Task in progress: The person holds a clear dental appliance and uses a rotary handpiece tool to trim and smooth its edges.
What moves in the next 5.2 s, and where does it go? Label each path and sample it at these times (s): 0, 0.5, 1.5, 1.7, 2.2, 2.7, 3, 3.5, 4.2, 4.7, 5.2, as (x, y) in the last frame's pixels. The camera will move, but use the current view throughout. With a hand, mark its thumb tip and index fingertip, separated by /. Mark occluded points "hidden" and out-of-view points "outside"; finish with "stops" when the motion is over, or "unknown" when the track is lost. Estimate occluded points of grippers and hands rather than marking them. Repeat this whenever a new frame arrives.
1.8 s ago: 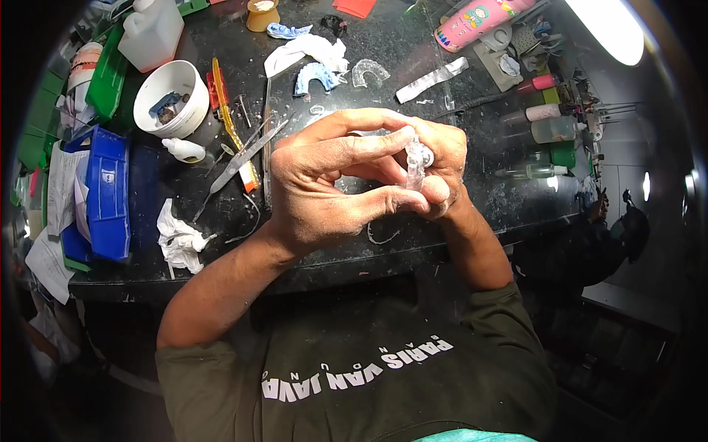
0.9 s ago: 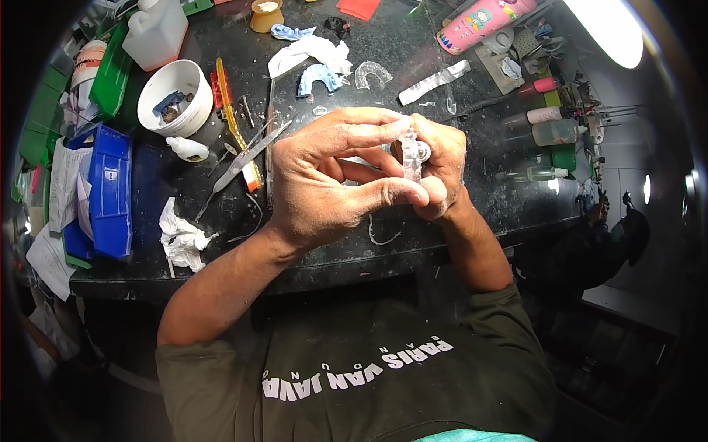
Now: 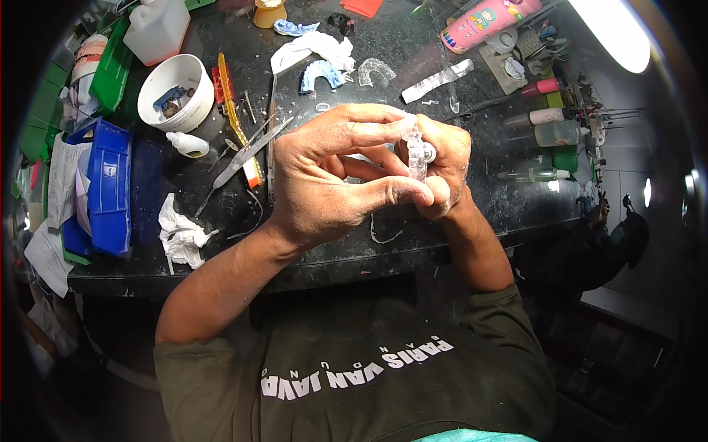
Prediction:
clear dental appliance: (416, 155) (412, 148) (412, 149) (413, 148) (414, 150) (413, 149) (414, 149) (414, 144) (414, 138) stops
right hand: (420, 195)/(410, 152) (417, 199)/(414, 152) (412, 200)/(411, 155) (409, 198)/(414, 151) (405, 195)/(413, 152) (403, 192)/(412, 155) (403, 193)/(414, 153) (413, 197)/(413, 155) (425, 178)/(417, 152) (419, 185)/(417, 149) (426, 182)/(417, 152)

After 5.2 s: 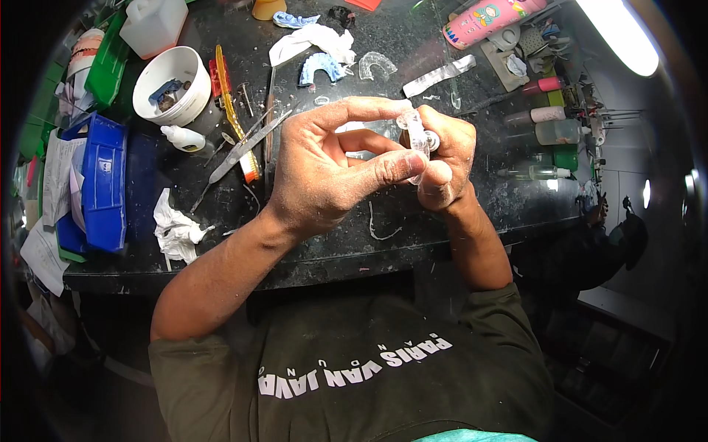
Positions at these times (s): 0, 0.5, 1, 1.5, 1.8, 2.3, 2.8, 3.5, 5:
left hand: (406, 165)/(407, 112) (408, 168)/(406, 116) (410, 172)/(410, 115) (410, 172)/(410, 118) (409, 172)/(410, 117) (410, 173)/(411, 118) (409, 173)/(411, 118) (413, 178)/(412, 114) (410, 171)/(412, 114)
right hand: (429, 178)/(418, 147) (425, 181)/(418, 147) (414, 178)/(412, 141) (430, 184)/(419, 148) (430, 181)/(417, 144) (424, 181)/(417, 147) (426, 185)/(417, 147) (431, 174)/(418, 146) (418, 174)/(416, 142)

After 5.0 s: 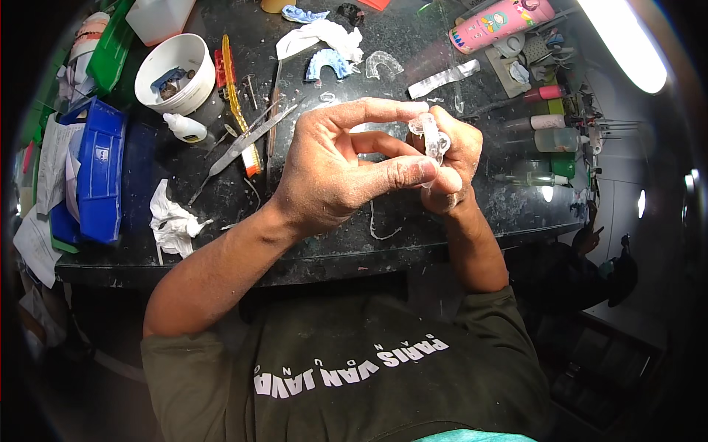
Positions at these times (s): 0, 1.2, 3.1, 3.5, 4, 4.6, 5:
right hand: (427, 174)/(421, 143) (433, 179)/(421, 145) (422, 188)/(426, 144) (425, 190)/(424, 144) unknown

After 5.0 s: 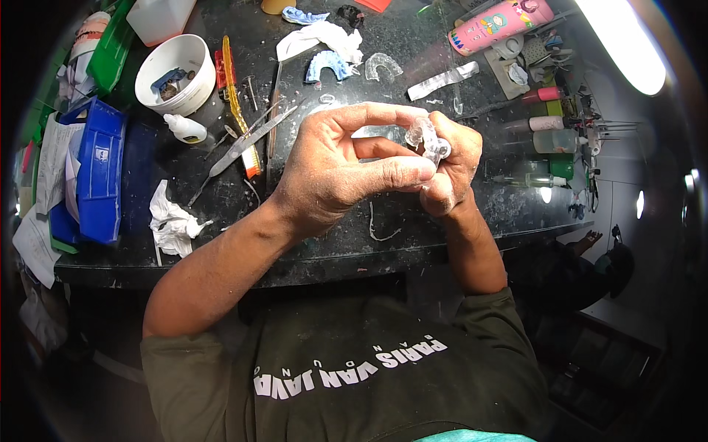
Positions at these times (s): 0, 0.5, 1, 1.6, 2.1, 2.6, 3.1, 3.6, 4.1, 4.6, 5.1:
right hand: (424, 193)/(425, 150) (423, 194)/(427, 149) (421, 193)/(425, 151) (429, 196)/(423, 145) (423, 198)/(425, 150) (429, 197)/(425, 146) (427, 196)/(423, 149) (427, 186)/(426, 150) (423, 179)/(426, 148) (414, 185)/(423, 148) (442, 190)/(427, 149)

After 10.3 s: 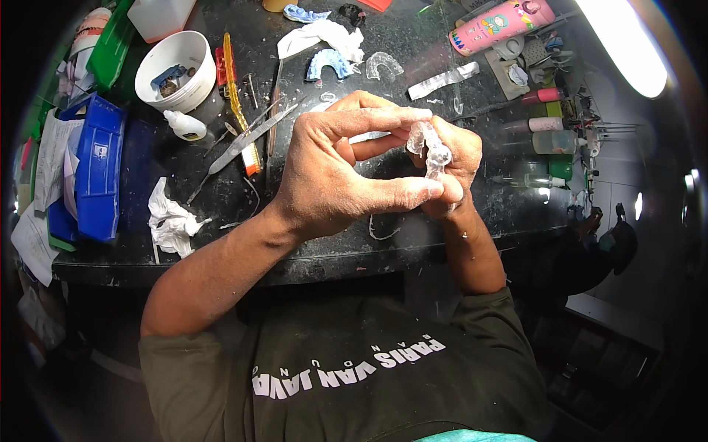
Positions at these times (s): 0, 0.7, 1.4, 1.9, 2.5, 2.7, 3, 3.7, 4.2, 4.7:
left hand: (420, 194)/(425, 120) (416, 181)/(409, 111) (416, 176)/(407, 110) (415, 187)/(414, 122) (415, 187)/(414, 119) stops

